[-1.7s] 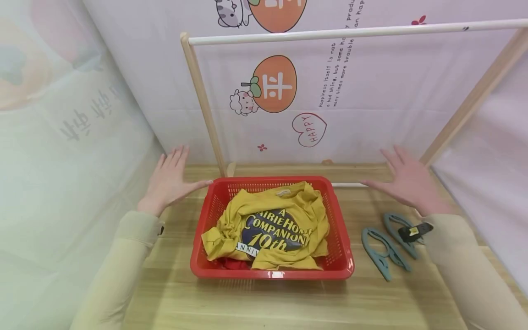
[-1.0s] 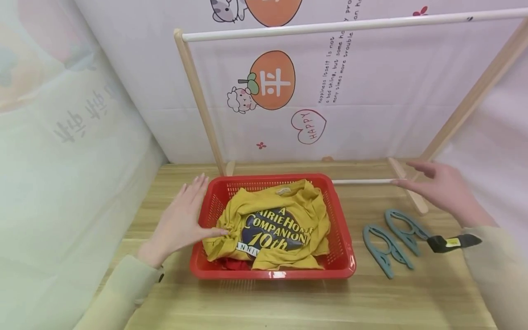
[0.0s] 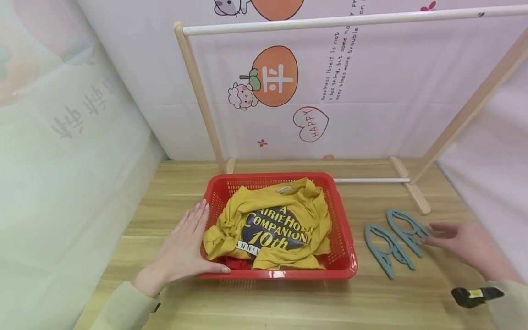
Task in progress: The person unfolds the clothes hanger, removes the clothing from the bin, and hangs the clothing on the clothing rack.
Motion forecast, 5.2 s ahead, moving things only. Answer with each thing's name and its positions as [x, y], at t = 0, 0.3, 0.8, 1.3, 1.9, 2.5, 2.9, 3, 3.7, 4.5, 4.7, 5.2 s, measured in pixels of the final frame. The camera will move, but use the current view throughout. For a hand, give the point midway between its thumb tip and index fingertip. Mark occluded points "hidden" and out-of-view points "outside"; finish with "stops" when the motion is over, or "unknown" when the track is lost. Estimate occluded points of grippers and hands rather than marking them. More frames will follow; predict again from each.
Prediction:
teal folding clothes hanger: [408, 229] [408, 229] [408, 229] [407, 229] [405, 213] [372, 178] [334, 170] [329, 168] [307, 171] [288, 180] [286, 181] [284, 181]
right hand: [431, 233] [430, 233] [425, 231] [426, 232] [421, 216] [387, 183] [350, 173] [345, 173] [323, 175] [306, 182] stops

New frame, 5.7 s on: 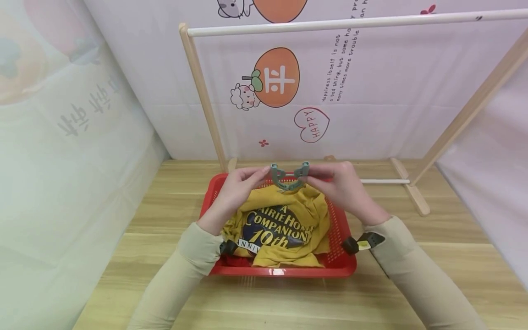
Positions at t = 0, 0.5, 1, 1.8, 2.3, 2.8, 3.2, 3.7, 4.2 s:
teal folding clothes hanger: [289, 180] [287, 188] [287, 188] [288, 159] [289, 142] [288, 155] [290, 159] [288, 158] [277, 156]
left hand: [277, 171] [284, 180] [266, 173] [249, 168] [256, 167] [252, 170] [252, 172] [251, 170] [241, 167]
right hand: [305, 177] [301, 180] [319, 174] [342, 156] [342, 154] [329, 172] [325, 179] [327, 175] [341, 165]

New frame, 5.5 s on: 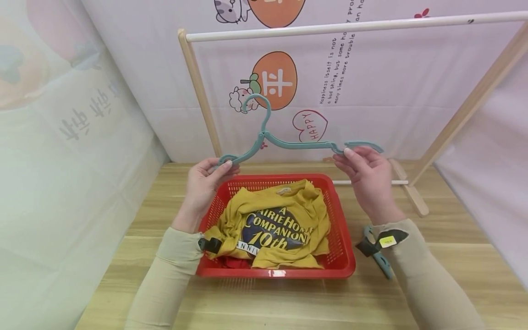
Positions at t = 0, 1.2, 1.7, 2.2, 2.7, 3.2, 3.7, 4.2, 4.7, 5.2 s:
teal folding clothes hanger: [264, 135] [270, 145] [270, 147] [270, 150] [271, 153] [273, 153] [275, 153] [285, 142] [292, 131] [295, 126]
left hand: [235, 163] [237, 168] [237, 169] [241, 168] [247, 170] [246, 167] [237, 161] [222, 158] [223, 157] [225, 154]
right hand: [351, 151] [355, 144] [340, 165] [340, 166] [341, 170] [341, 171] [345, 169] [353, 166] [357, 159] [359, 157]

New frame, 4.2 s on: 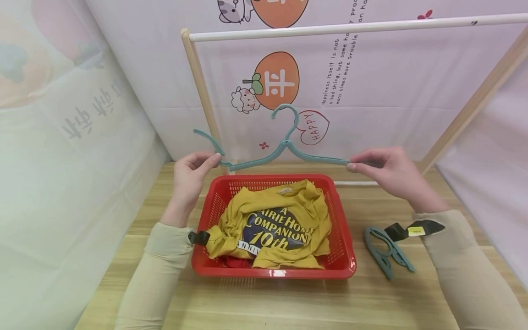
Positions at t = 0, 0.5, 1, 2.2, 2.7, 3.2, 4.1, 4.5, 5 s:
teal folding clothes hanger: [286, 142] [293, 132] [297, 126] [308, 135] [321, 148] [326, 150] [335, 150] [336, 151] [341, 152]
left hand: [224, 158] [224, 157] [227, 154] [238, 159] [251, 163] [257, 165] [250, 185] stops
right hand: [354, 167] [359, 160] [360, 157] [341, 155] [325, 148] [330, 148] [337, 149] [337, 151] [342, 152]

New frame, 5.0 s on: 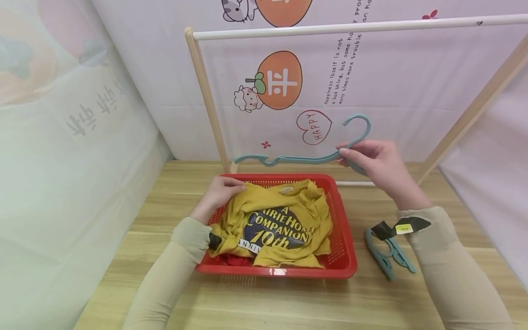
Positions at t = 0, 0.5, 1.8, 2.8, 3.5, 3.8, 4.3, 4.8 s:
teal folding clothes hanger: [343, 152] [353, 154] [355, 158] [333, 157] [314, 163] [304, 164] [304, 159] [294, 148]
left hand: [250, 187] [252, 177] [254, 169] [273, 169] [284, 169] [293, 169] [294, 169] [283, 164]
right hand: [345, 151] [356, 152] [358, 156] [335, 154] [318, 162] [308, 162] [307, 157] [314, 158]

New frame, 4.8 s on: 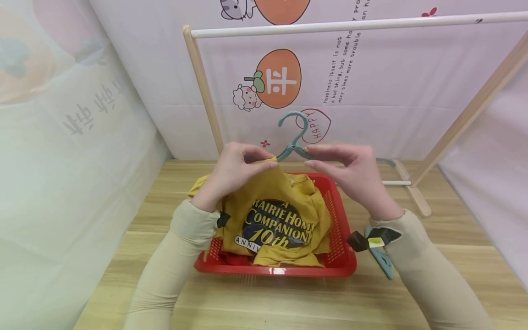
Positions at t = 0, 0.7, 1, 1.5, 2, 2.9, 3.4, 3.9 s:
teal folding clothes hanger: [293, 147] [290, 142] [293, 144] [283, 139] [256, 142] [262, 154] [271, 153] [272, 150]
left hand: [282, 163] [279, 159] [281, 161] [274, 159] [252, 162] [251, 171] [260, 168] [261, 167]
right hand: [312, 157] [302, 170] [301, 173] [320, 181] [355, 161] [361, 156] [339, 155] [316, 156]

